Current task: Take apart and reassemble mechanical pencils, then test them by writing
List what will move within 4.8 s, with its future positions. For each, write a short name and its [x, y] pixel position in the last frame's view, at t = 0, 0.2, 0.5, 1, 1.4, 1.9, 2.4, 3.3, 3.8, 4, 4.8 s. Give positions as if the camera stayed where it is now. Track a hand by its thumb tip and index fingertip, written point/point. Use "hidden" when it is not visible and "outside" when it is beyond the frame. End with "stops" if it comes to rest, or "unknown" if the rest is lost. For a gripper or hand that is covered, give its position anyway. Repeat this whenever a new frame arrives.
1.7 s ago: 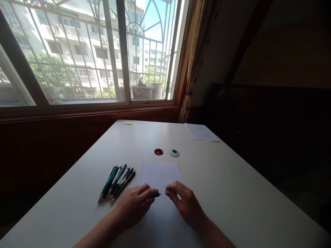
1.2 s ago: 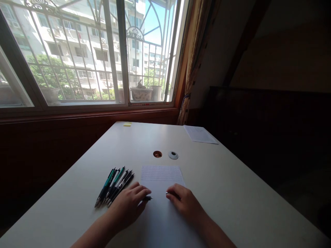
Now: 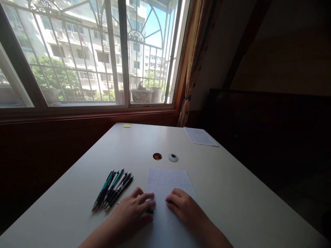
yellow and black pen barrel: [147, 210] [148, 211] [148, 211] [148, 210] [148, 210] [148, 206] [149, 205] [142, 205] [139, 205] stops
silver pen tip cone: [167, 202] [166, 201] [162, 198] [158, 199] [158, 199] hidden hidden [158, 203] stops
thin ink refill: hidden hidden hidden hidden hidden hidden hidden [154, 203] [152, 198] stops
white sheet of lined paper: [171, 203] [171, 204] [170, 206] [174, 218] stops
left hand: [150, 219]/[157, 206] [150, 219]/[156, 206] [150, 219]/[156, 206] [150, 218]/[156, 206] [151, 216]/[156, 205] [151, 210]/[156, 201] [151, 210]/[156, 202] [148, 205]/[150, 206] [146, 201]/[147, 202] stops
right hand: [170, 204]/[166, 204] [169, 202]/[166, 204] [165, 198]/[161, 199] [161, 202]/[157, 201] [161, 201]/[157, 199] [158, 209]/[156, 208] [160, 207]/[158, 208] [164, 204]/[163, 205] [171, 197]/[169, 198] [173, 195]/[171, 197] [170, 200]/[167, 201]

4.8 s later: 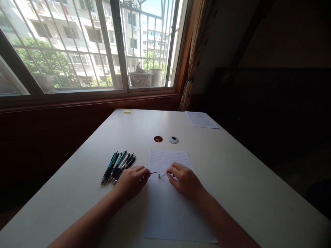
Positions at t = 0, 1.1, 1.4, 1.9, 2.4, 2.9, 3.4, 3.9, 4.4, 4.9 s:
right hand: [170, 174]/[168, 175] [165, 178]/[164, 179] [168, 176]/[168, 178] [165, 180]/[166, 181] [166, 180]/[165, 177] [165, 181]/[162, 175] [163, 181]/[161, 174] stops

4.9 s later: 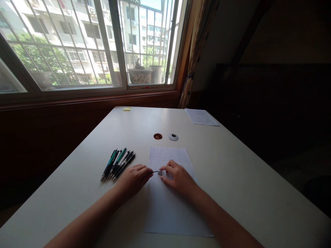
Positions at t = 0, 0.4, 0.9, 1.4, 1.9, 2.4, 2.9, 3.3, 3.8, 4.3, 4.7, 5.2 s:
thin ink refill: [155, 172] [155, 172] [155, 172] [154, 172] [156, 173] [156, 173] [157, 174] [157, 175] [158, 175] [159, 170] [162, 167] [162, 166]
right hand: [163, 177]/[160, 170] [163, 177]/[161, 171] [164, 177]/[161, 170] [165, 176]/[162, 169] [163, 176]/[161, 172] [164, 174]/[162, 175] [164, 175]/[163, 176] [163, 177]/[161, 177] [164, 176]/[162, 177] [171, 170]/[169, 171] [174, 167]/[173, 168] [174, 167]/[173, 168]

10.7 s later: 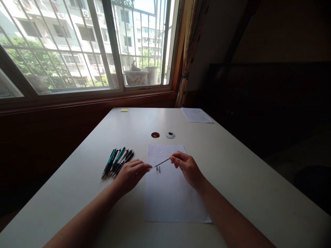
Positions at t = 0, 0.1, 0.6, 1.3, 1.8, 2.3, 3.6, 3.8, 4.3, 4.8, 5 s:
yellow and black pen barrel: hidden hidden [138, 167] [138, 166] [139, 166] [140, 166] [142, 167] [146, 172] [155, 179] [158, 168] [158, 168]
thin ink refill: [163, 162] [163, 162] [171, 155] [168, 171] [165, 173] stops
left hand: [148, 170]/[152, 168] [148, 170]/[152, 169] [146, 167]/[148, 165] [146, 167]/[144, 166] [146, 168]/[146, 167] [147, 167]/[147, 165] [146, 170]/[146, 168] [150, 173]/[154, 170] [159, 182]/[161, 179] [152, 173]/[155, 170] [152, 174]/[155, 170]
right hand: [172, 158]/[171, 160] [172, 158]/[171, 160] [178, 153]/[177, 153] [174, 175]/[168, 176] [171, 180]/[168, 182] [171, 180]/[166, 180] [171, 176]/[166, 176] [170, 176]/[167, 175] [164, 180]/[163, 178] [174, 169]/[171, 165] [172, 170]/[168, 166]

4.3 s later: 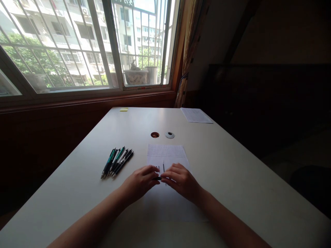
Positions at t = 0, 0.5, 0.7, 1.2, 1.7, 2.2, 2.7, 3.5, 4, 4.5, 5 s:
yellow and black pen barrel: [155, 178] [157, 168] [158, 168] [159, 170] [161, 164] [173, 157] [172, 159] [171, 161] [170, 162] [172, 160] [173, 159]
left hand: [159, 182]/[161, 179] [152, 173]/[155, 169] [152, 173]/[155, 170] [153, 174]/[156, 170] [149, 169]/[151, 161] [144, 166]/[148, 160] [144, 167]/[149, 163] [145, 168]/[149, 165] stops
right hand: [163, 180]/[162, 178] [173, 169]/[170, 165] [172, 170]/[168, 166] [169, 172]/[165, 170] [171, 168]/[168, 167] [171, 166]/[170, 164] [171, 168]/[169, 166] [170, 170]/[168, 167] [169, 171]/[168, 168] [170, 169]/[169, 166] [170, 168]/[169, 165]

